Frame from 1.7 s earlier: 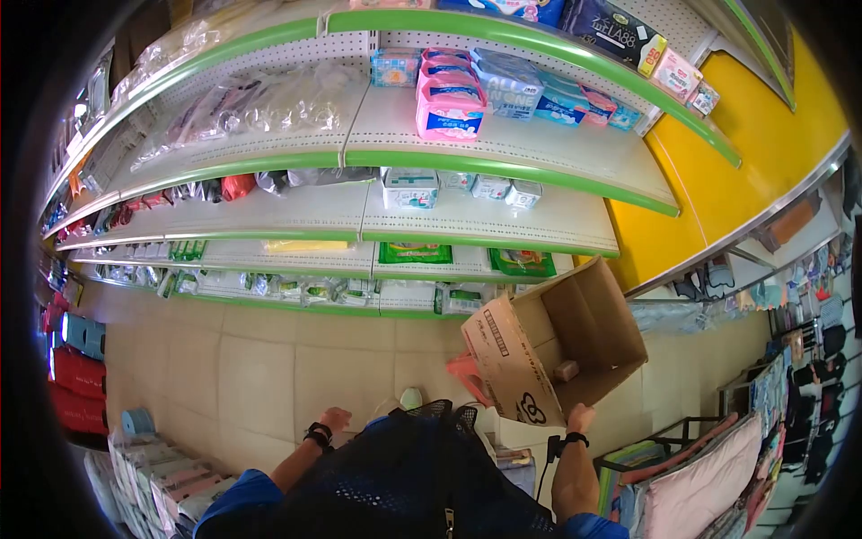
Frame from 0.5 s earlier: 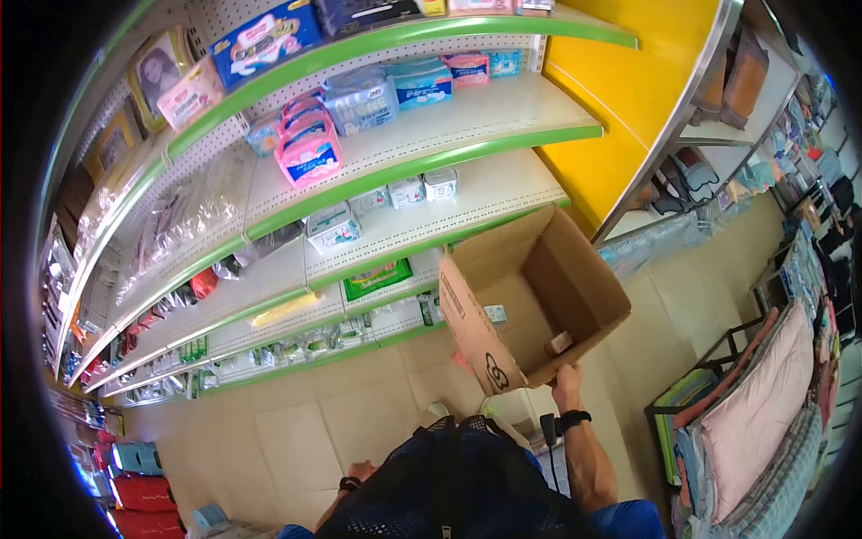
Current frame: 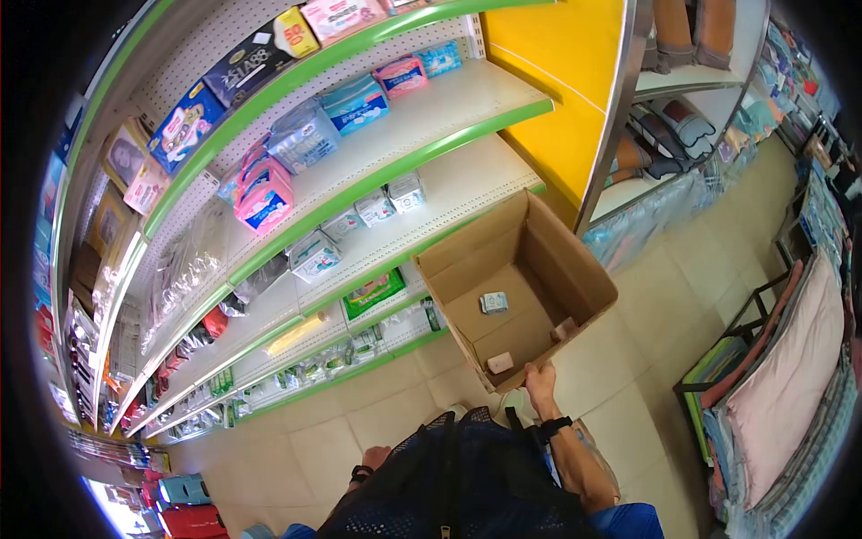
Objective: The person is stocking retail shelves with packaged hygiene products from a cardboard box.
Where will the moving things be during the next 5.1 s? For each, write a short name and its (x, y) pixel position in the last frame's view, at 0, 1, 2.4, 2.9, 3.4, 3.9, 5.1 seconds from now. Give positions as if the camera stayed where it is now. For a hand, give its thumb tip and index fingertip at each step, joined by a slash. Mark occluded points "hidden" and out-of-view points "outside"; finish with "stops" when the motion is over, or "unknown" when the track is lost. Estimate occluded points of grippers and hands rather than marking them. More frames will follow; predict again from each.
left hand: (391, 453)/(386, 451) (385, 393)/(380, 393) (388, 394)/(387, 391) (386, 388)/(387, 387) (381, 387)/(388, 385) (397, 319)/(390, 313) (451, 340)/(448, 321)
right hand: (528, 360)/(528, 361) (532, 355)/(540, 352) (543, 345)/(557, 343) (543, 344)/(558, 341) stops

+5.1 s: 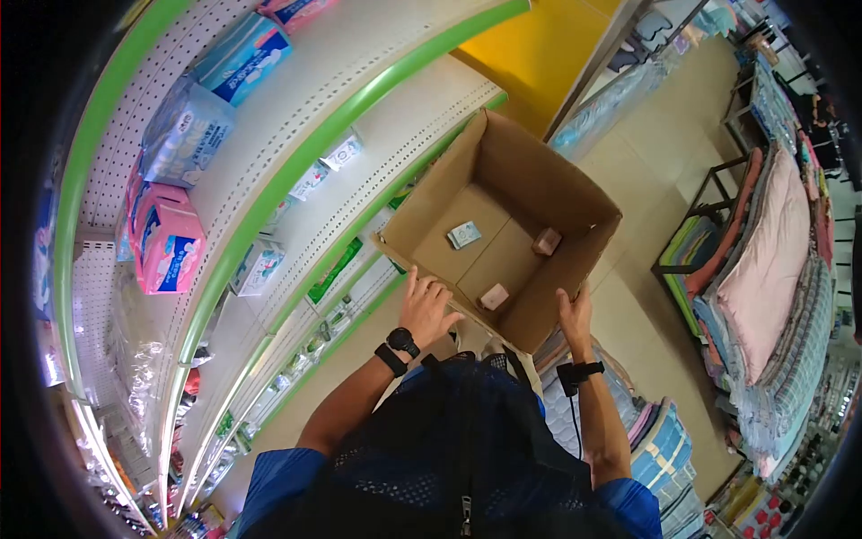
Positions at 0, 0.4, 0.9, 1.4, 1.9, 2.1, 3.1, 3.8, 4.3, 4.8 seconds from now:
small blue-and-white packet: (463, 234) (463, 234) (473, 229) (495, 253) (549, 268) stops
pink and teal packet: (547, 241) (547, 241) (547, 241) (547, 241) (547, 241) (547, 241) (550, 244) (502, 299) (511, 302) (509, 280)
left hand: (461, 315)/(449, 293) (492, 234)/(478, 225) (471, 238)/(464, 223) (502, 251)/(494, 241) (557, 251)/(557, 262) (540, 242)/(531, 236) (551, 245)/(544, 239) (520, 293)/(517, 284) (528, 302)/(531, 289) (509, 283)/(518, 270)
right hand: (563, 287)/(570, 275) (546, 281)/(544, 268) (544, 279)/(543, 265) (546, 274)/(545, 255) (552, 267)/(552, 241) (548, 272)/(547, 252) stops

